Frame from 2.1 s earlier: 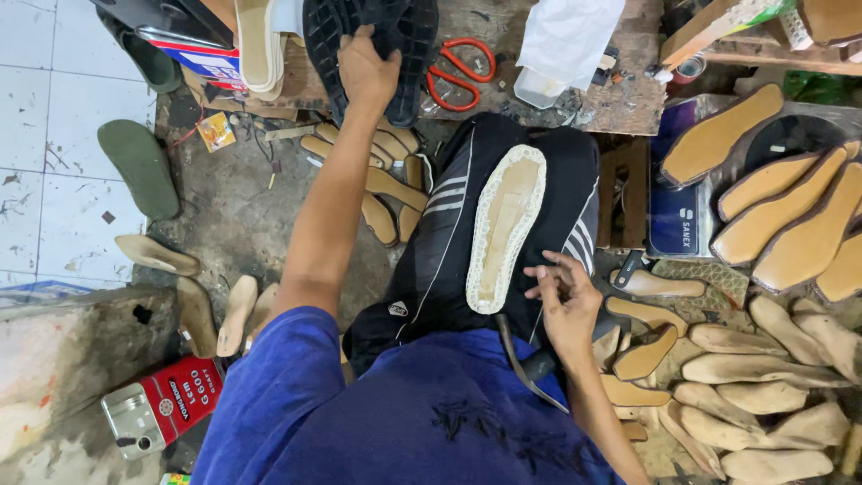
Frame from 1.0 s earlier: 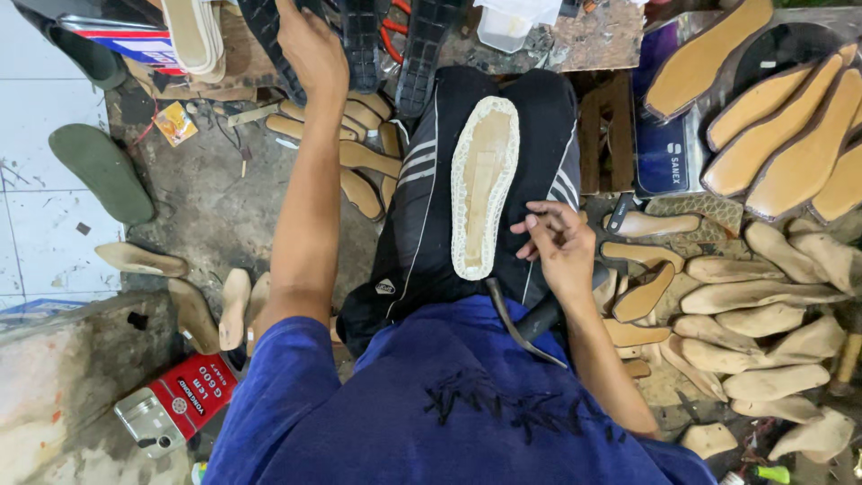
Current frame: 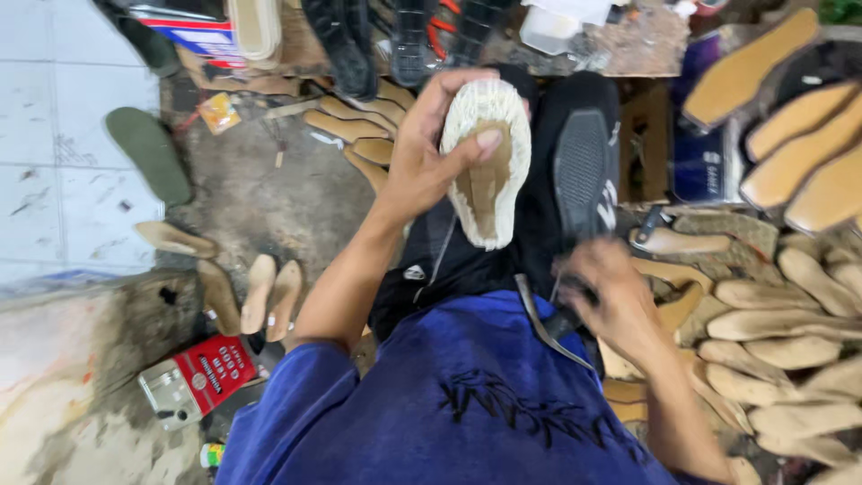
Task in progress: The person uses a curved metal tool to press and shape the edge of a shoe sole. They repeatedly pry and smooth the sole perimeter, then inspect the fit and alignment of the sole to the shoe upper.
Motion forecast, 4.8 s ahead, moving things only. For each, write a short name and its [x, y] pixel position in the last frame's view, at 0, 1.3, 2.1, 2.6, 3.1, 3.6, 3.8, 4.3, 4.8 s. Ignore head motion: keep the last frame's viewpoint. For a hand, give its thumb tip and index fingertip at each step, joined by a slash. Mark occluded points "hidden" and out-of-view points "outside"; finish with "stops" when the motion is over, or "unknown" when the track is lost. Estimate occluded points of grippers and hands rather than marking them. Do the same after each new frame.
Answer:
white woven shoe on wooden last: [485, 162] [476, 138] [452, 101] [447, 111] [434, 117] [467, 116] [472, 115] [471, 122] [449, 127]
black rubber sole with tread: [582, 175] [582, 175] [582, 175] [582, 175] [560, 200] [443, 177] stops
curved metal cobbler's hammer with black handle: [555, 326] [558, 182] [560, 212] [550, 330] stops
left hand: [492, 143]/[490, 85] [490, 128]/[483, 60] [457, 71]/[440, 22] [399, 37]/[405, 27] [400, 60]/[404, 44] [447, 120]/[458, 52] [485, 120]/[465, 61] [474, 110]/[467, 68] [442, 110]/[448, 69]
right hand: [566, 285]/[566, 257] [531, 175]/[576, 146] [534, 222]/[543, 196] [588, 223]/[605, 208] [573, 193]/[596, 154] [505, 158]/[513, 147] [497, 155]/[504, 143] [496, 157]/[502, 144] [469, 163]/[474, 148]

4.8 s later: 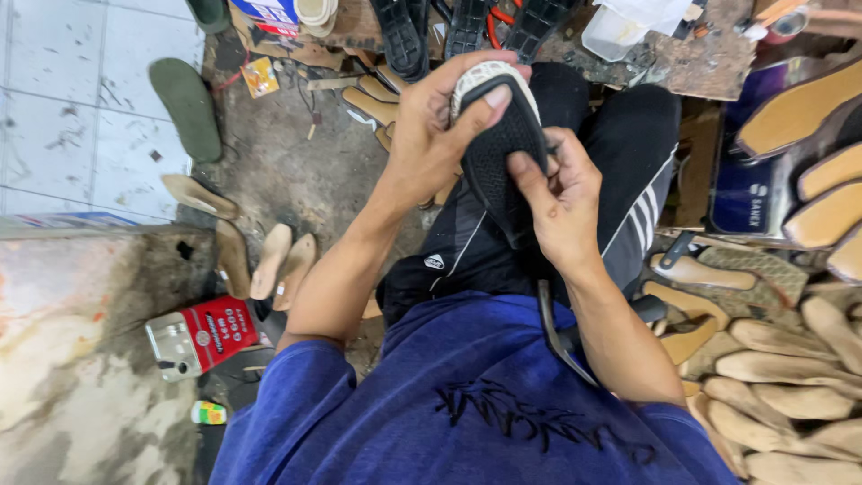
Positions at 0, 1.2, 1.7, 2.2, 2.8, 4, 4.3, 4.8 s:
white woven shoe on wooden last: [496, 121] [467, 115] [462, 110] [458, 111] [570, 123] [569, 240] [571, 234] [562, 238]
black rubber sole with tread: [504, 155] [487, 109] [471, 113] [467, 119] [589, 154] [585, 205] [589, 192] [595, 200]
right hand: [514, 159]/[520, 145] [506, 115]/[502, 144] [481, 152]/[499, 183] [480, 148]/[490, 172] [611, 205]/[674, 155] [576, 252]/[611, 218] [578, 242]/[613, 205] [585, 261]/[645, 160]

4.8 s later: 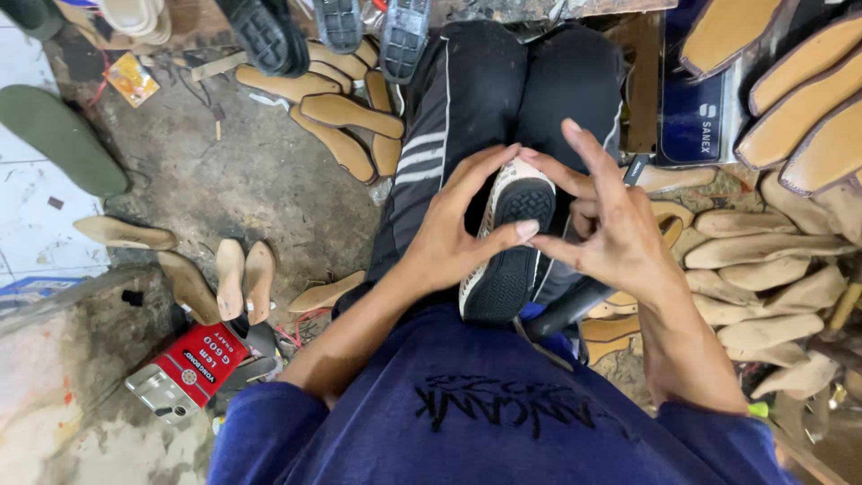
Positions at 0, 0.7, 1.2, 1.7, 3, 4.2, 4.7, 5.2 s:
white woven shoe on wooden last: [501, 229] [590, 135] [580, 136] [528, 138] [469, 114] [485, 117] [484, 122] [485, 129]
black rubber sole with tread: [509, 249] [584, 197] [567, 195] [514, 186] [471, 146] [497, 159] stops
left hand: [529, 228]/[514, 150] [603, 213]/[648, 141] [580, 209]/[633, 164] [535, 205]/[552, 151] [470, 145]/[453, 108] [524, 155]/[526, 105] [550, 167]/[572, 116] [572, 170]/[593, 119]
right hand: [532, 241]/[573, 123] [587, 174]/[639, 170] [583, 190]/[621, 203] [530, 190]/[579, 176] [499, 162]/[526, 132] [543, 157]/[567, 148] [571, 157]/[596, 150] [590, 157]/[619, 148]

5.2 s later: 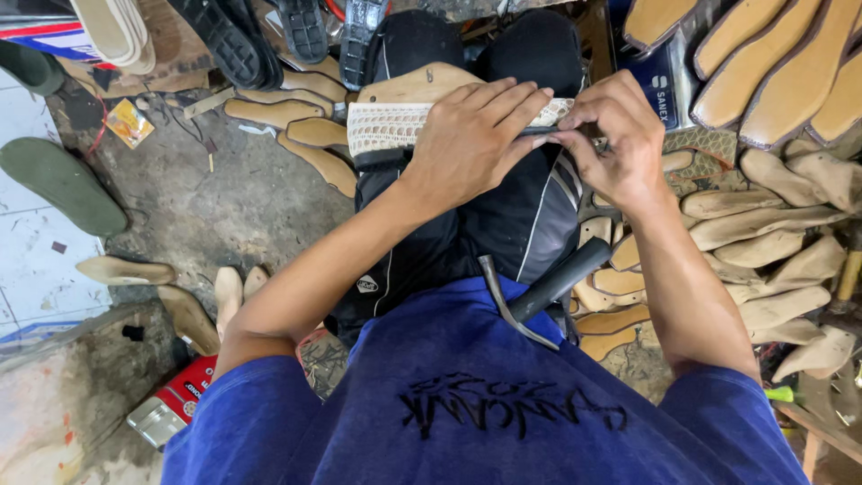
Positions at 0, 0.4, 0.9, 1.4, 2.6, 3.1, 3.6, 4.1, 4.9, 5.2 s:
white woven shoe on wooden last: [444, 115] [450, 118] [541, 58] [461, 107] [450, 108] [435, 107] [433, 113] [441, 113] [441, 109] [433, 110]
black rubber sole with tread: [461, 148] [465, 148] [545, 88] [462, 149] [446, 148] [433, 148] stops
left hand: [531, 143]/[541, 92] [535, 147]/[541, 101] [532, 111]/[524, 39] [437, 165]/[402, 124] [423, 149]/[416, 113] [427, 162]/[409, 119] [396, 166]/[384, 126] [458, 156]/[446, 143] [450, 152]/[445, 120] [431, 158]/[423, 146]
right hand: [547, 131]/[570, 116] [541, 143]/[553, 100] [543, 120]/[590, 41] [447, 166]/[484, 108] [432, 165]/[457, 124] [434, 153]/[448, 142] [475, 161]/[489, 98] [506, 151]/[511, 126] [499, 139]/[499, 91] [473, 156]/[477, 136]

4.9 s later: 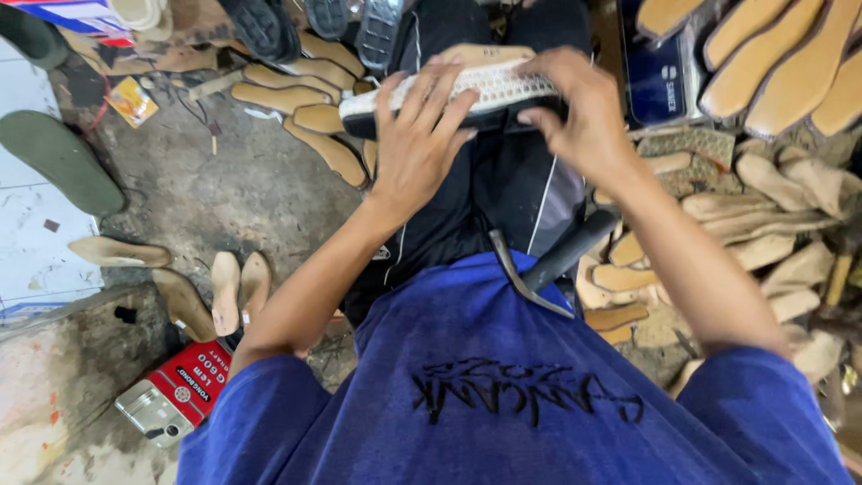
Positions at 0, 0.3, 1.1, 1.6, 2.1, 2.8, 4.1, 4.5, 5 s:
black rubber sole with tread: [461, 119] [457, 124] [463, 122] [457, 123] [465, 123] [469, 126] [463, 119] [463, 119] [448, 106]
left hand: [470, 131]/[469, 97] [452, 136]/[445, 122] [470, 121]/[461, 117] [438, 137]/[432, 120] [448, 129]/[438, 121] [446, 139]/[439, 128] [444, 118]/[436, 88] [431, 121]/[427, 81] [389, 57]/[396, 30]
right hand: [520, 119]/[524, 69] [494, 135]/[500, 113] [491, 126]/[498, 90] [474, 132]/[480, 120] [477, 122]/[490, 109] [464, 140]/[470, 122] [461, 126]/[471, 103] [462, 130]/[478, 87] [489, 141]/[467, 46]

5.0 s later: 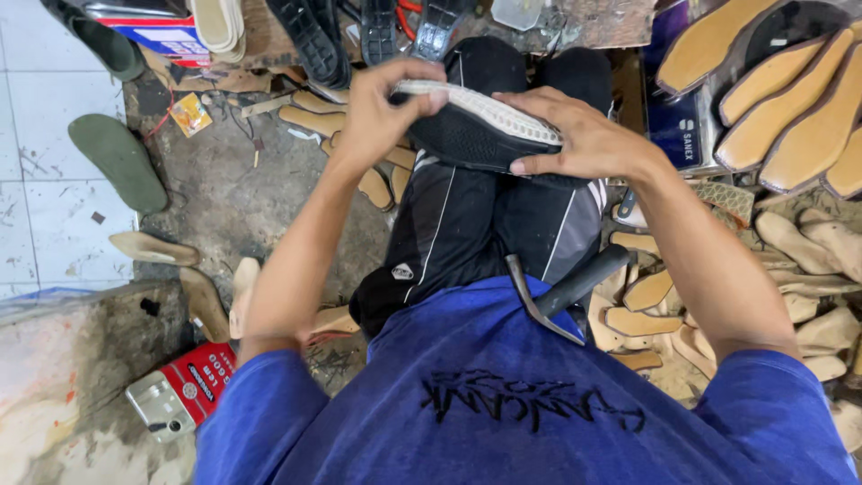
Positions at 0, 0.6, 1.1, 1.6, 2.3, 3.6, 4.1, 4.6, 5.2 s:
white woven shoe on wooden last: [485, 115] [472, 157] [477, 142] [495, 203] [491, 219] [499, 217] stops
black rubber sole with tread: [478, 140] [472, 162] [477, 148] [509, 207] [516, 212] [528, 210] [532, 208] stops
curved metal cobbler's hammer with black handle: [550, 302] [550, 302] [569, 312] [623, 244] [575, 233] [590, 200] [587, 177] [576, 161] [593, 163]
left hand: [431, 94]/[439, 72] [425, 56]/[496, 64] [447, 37]/[513, 58] [509, 98]/[542, 136] [492, 106]/[534, 146] [506, 114]/[535, 160] [507, 116]/[538, 162] stops
right hand: [512, 174]/[500, 91] [524, 215]/[513, 185] [590, 333]/[564, 300] [604, 240]/[597, 209] [566, 225]/[555, 214] [561, 188]/[559, 183] [565, 171]/[556, 162] [562, 146]/[553, 140] [564, 160]/[560, 149]

